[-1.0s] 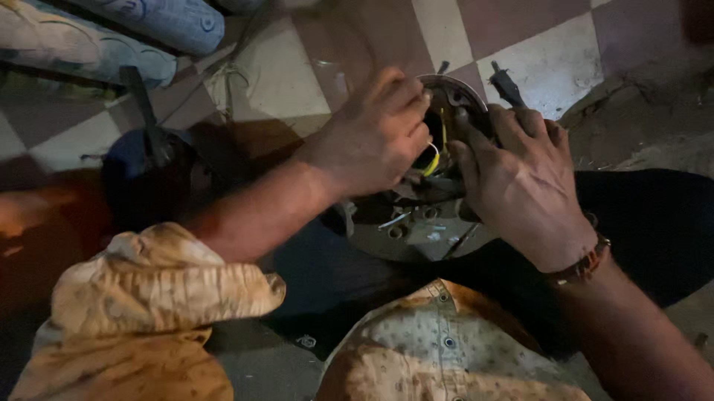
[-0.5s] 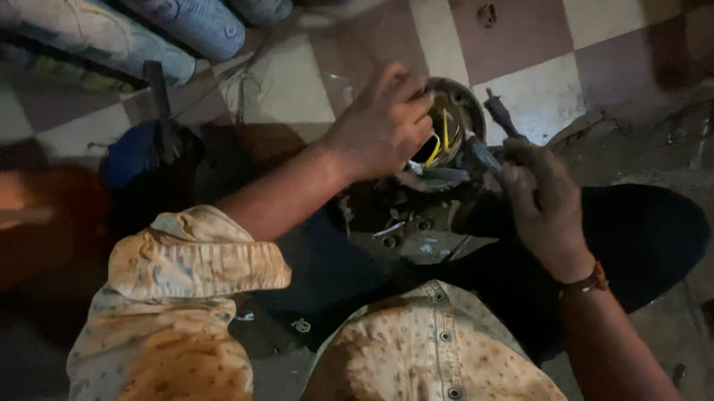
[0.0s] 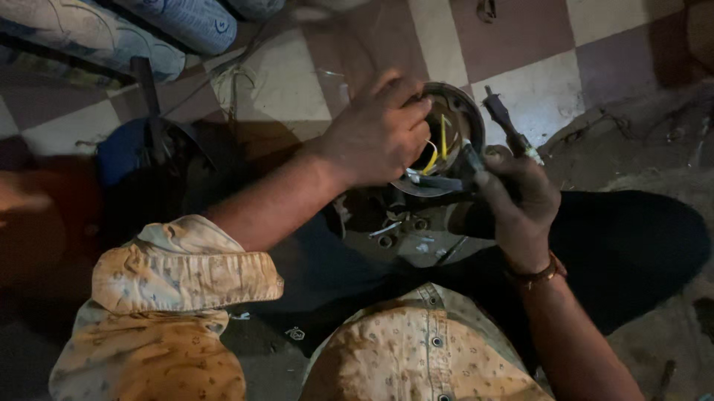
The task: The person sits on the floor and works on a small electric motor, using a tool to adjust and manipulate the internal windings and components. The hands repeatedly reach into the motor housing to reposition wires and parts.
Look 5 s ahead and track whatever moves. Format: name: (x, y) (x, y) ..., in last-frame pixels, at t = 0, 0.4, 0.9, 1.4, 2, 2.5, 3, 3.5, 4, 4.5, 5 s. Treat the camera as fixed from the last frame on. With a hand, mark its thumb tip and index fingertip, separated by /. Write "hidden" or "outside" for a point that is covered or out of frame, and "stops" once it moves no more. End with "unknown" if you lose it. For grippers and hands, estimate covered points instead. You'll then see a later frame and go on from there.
left hand: (420, 138)/(416, 130) (419, 142)/(412, 134) (405, 140)/(418, 99) (378, 87)/(398, 77) (424, 190)/(424, 161) (398, 191)/(435, 164) (408, 194)/(437, 171) (405, 196)/(435, 173) (402, 205)/(398, 208) (400, 202)/(393, 210) (397, 213)/(391, 219)
right hand: (483, 173)/(491, 162) (471, 151)/(480, 148) (535, 84)/(508, 94) (506, 56)/(436, 60) (513, 162)/(512, 147) (470, 198)/(461, 171) (482, 195)/(466, 182) (485, 188)/(473, 187) (466, 180)/(453, 165) (483, 188)/(465, 179) (478, 190)/(452, 180)

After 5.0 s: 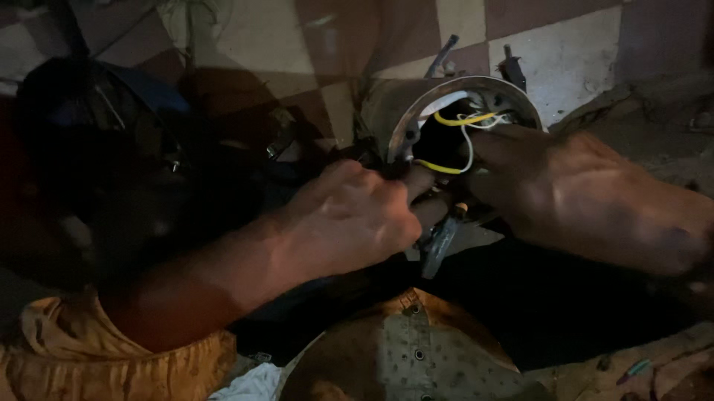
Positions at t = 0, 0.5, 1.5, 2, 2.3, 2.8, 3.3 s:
round metal motor housing with yellow and white wires: (460, 138) (445, 139) (456, 130) (471, 117) (451, 136) (455, 127) (472, 134)
left hand: (392, 220)/(385, 229) (402, 215)/(422, 196) (395, 206)/(375, 213) (388, 217)/(388, 206) (388, 214)/(405, 177) (386, 198)/(377, 207) (438, 122)/(450, 87)
right hand: (491, 202)/(461, 182) (477, 241)/(469, 222) (482, 230)/(471, 205) (520, 231)/(535, 213) (514, 207)/(491, 181) (487, 212)/(480, 200) (511, 115)/(563, 57)

